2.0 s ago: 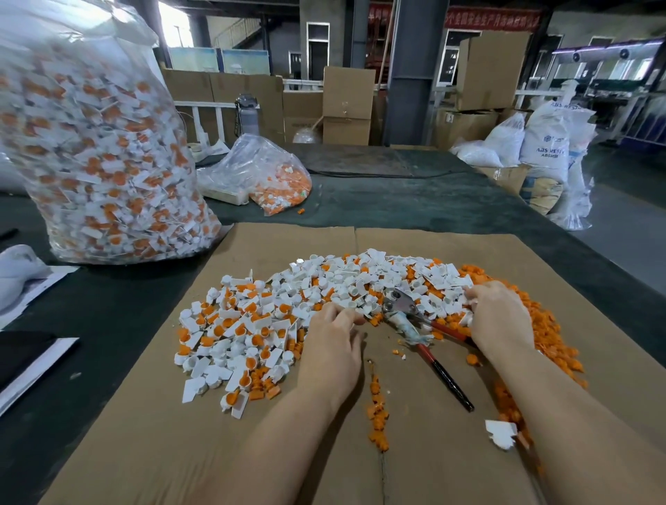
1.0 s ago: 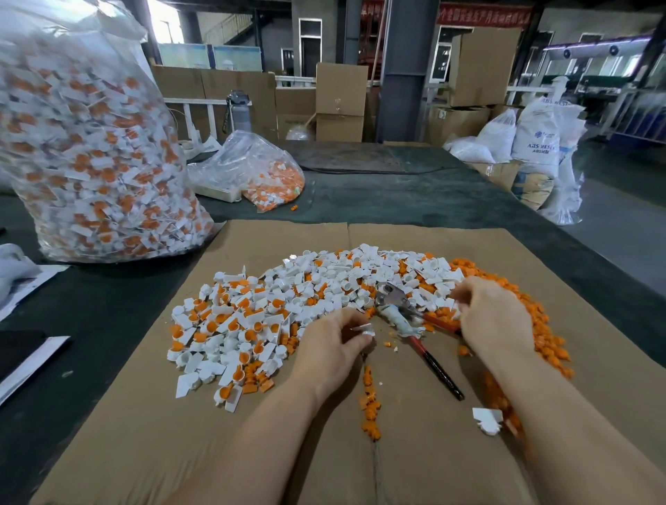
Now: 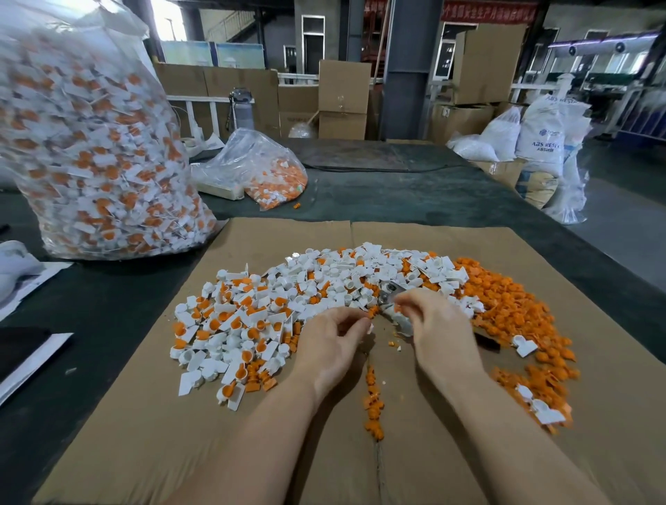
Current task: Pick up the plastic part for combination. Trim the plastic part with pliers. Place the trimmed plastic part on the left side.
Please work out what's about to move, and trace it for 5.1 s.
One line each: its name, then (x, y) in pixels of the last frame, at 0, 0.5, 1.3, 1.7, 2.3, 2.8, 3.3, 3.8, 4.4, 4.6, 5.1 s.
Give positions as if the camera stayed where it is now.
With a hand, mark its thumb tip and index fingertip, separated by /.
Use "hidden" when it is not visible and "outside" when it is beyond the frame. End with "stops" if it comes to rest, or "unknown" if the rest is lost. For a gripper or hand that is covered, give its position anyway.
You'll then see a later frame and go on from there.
pliers with red and black handles: (402, 321) (402, 321) (402, 321) (402, 321) (402, 321) (405, 323) (409, 296) (391, 320) (384, 322) (401, 319) (404, 312)
white plastic housing: (368, 327) (363, 322) (360, 323) (362, 325) (364, 323) (360, 316) (353, 304) (350, 325) (350, 325) (355, 321) (363, 327)
orange plastic insert: hidden (373, 327) (368, 328) (370, 330) (372, 329) (369, 322) (361, 306) (348, 297) (346, 298) (354, 324) (365, 334)
left hand: (367, 316)/(371, 310) (362, 323)/(370, 312) (357, 323)/(364, 312) (360, 323)/(370, 314) (369, 321)/(370, 315) (364, 317)/(365, 311) (361, 302)/(359, 297) (344, 295)/(342, 291) (341, 300)/(339, 294) (348, 305)/(353, 295) (360, 320)/(368, 300)
right hand: (404, 301)/(393, 291) (378, 328)/(375, 321) (370, 330)/(371, 313) (371, 332)/(366, 318) (369, 333)/(366, 317) (406, 333)/(434, 312) (409, 297)/(426, 301) (389, 322)/(394, 353) (375, 320)/(395, 343) (393, 320)/(419, 318) (373, 332)/(366, 326)

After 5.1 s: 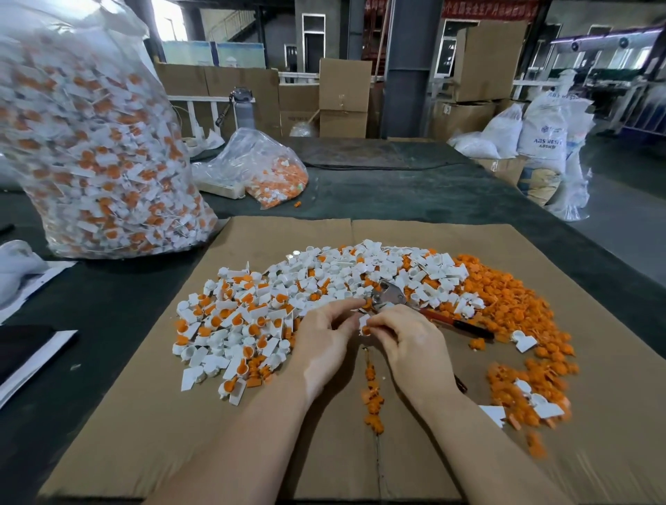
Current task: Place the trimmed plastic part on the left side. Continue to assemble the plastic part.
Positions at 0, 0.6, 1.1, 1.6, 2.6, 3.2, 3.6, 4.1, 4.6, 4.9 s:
pliers with red and black handles: (399, 300) (399, 300) (399, 300) (399, 300) (399, 300) (399, 300) (399, 300) (399, 300) (399, 300) (399, 318)
white plastic housing: (363, 323) (365, 324) (247, 269) hidden hidden hidden hidden hidden hidden hidden
white plastic housing: hidden hidden hidden hidden (366, 314) (374, 324) (365, 319) (369, 323) (364, 316) (361, 314)
left hand: (359, 316)/(368, 296) (370, 321)/(374, 302) (266, 285)/(267, 277) (341, 316)/(357, 299) (363, 309)/(367, 306) (370, 317)/(378, 315) (361, 313)/(370, 312) (363, 315)/(372, 306) (371, 315)/(368, 309) (368, 312)/(366, 305)
right hand: (373, 328)/(366, 322) (376, 328)/(374, 322) (382, 328)/(378, 325) (463, 318)/(451, 316) (381, 318)/(381, 318) (383, 326)/(390, 338) (370, 325)/(374, 324) (374, 327)/(369, 312) (389, 315)/(405, 288) (400, 321)/(432, 307)

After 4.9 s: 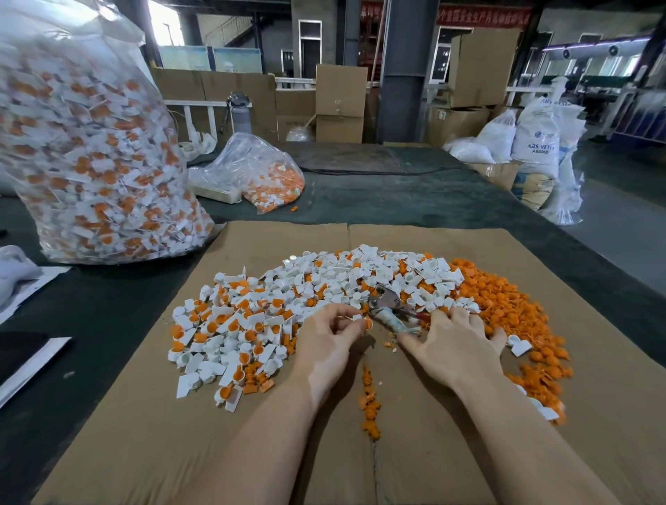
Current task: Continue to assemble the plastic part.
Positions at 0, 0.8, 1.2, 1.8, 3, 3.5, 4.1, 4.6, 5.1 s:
pliers with red and black handles: (395, 324) (386, 312) (382, 313) (391, 315) (389, 307) stops
white plastic housing: (358, 319) (354, 309) (349, 308) (346, 314) (289, 290) hidden hidden hidden hidden
orange plastic insert: (367, 324) (351, 301) (348, 297) hidden (290, 299) hidden hidden hidden hidden
left hand: (364, 317)/(363, 310) (352, 301)/(349, 296) (344, 296)/(345, 293) (345, 306)/(344, 299) (280, 279)/(287, 274) (285, 285)/(292, 277) (363, 321)/(364, 315) (370, 323)/(369, 313) (370, 314)/(368, 307)
right hand: (396, 325)/(428, 311) (387, 316)/(397, 353) (379, 317)/(387, 352) (384, 317)/(405, 333) (377, 340)/(379, 341) (376, 346)/(378, 344) (414, 315)/(413, 313) (492, 323)/(489, 326) (385, 317)/(385, 315)

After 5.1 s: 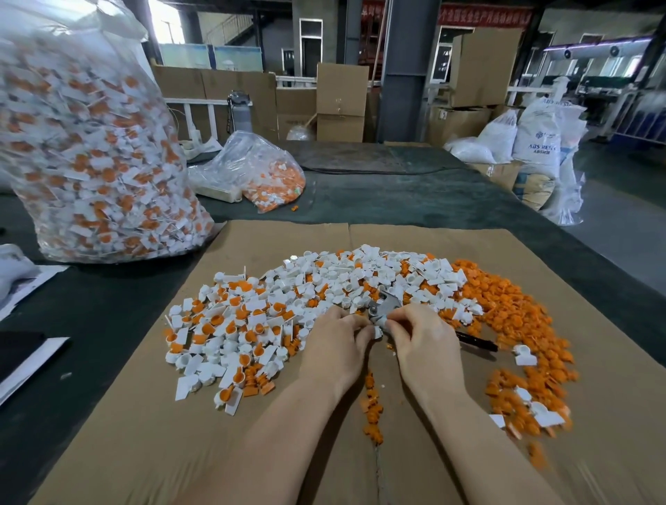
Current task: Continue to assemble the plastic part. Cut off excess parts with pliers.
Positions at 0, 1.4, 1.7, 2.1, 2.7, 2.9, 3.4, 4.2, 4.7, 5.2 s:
pliers with red and black handles: (389, 310) (389, 310) (389, 310) (389, 310) (389, 310) (389, 310) (395, 330) (387, 315) (385, 317) (396, 318)
white plastic housing: (377, 332) (373, 328) (367, 327) (365, 327) (365, 327) (366, 324) (362, 317) (349, 297) (348, 298) (347, 311)
orange plastic insert: hidden (378, 332) (375, 330) (373, 330) (374, 330) (374, 329) (372, 322) (354, 297) (354, 297) hidden
left hand: (372, 316)/(370, 308) (374, 327)/(377, 331) (367, 323)/(373, 325) (364, 323)/(373, 315) (364, 322)/(371, 314) (372, 322)/(372, 316) (370, 316)/(370, 314) (348, 294)/(351, 293) (346, 295)/(351, 295) (342, 304)/(346, 296)
right hand: (387, 319)/(387, 317) (378, 329)/(384, 336) (377, 328)/(379, 322) (375, 333)/(369, 316) (374, 332)/(370, 320) (376, 334)/(371, 320) (399, 336)/(430, 318) (388, 319)/(393, 356) (382, 316)/(406, 356) (391, 325)/(414, 331)

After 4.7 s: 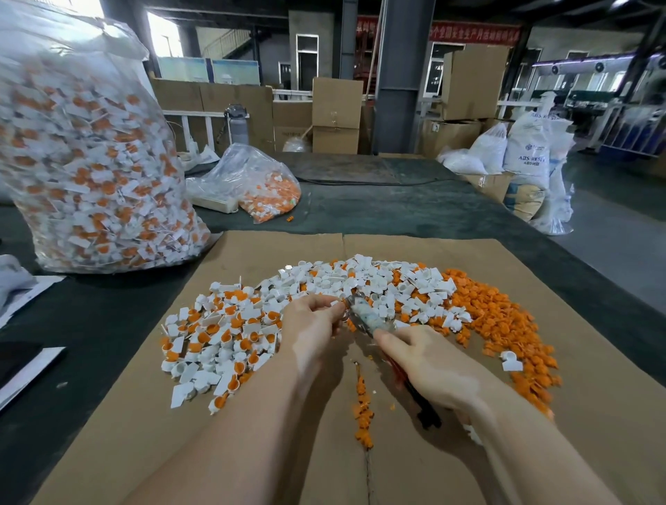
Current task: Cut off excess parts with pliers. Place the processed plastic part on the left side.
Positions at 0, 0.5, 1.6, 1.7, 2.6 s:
white plastic housing: (340, 306) (340, 319) (354, 343) stops
left hand: (339, 304)/(344, 304) (335, 312)/(338, 305) (365, 349)/(367, 325) stops
right hand: (373, 324)/(395, 362) (382, 332)/(404, 338) (362, 351)/(360, 347) (363, 353)/(364, 350) (365, 349)/(358, 346)

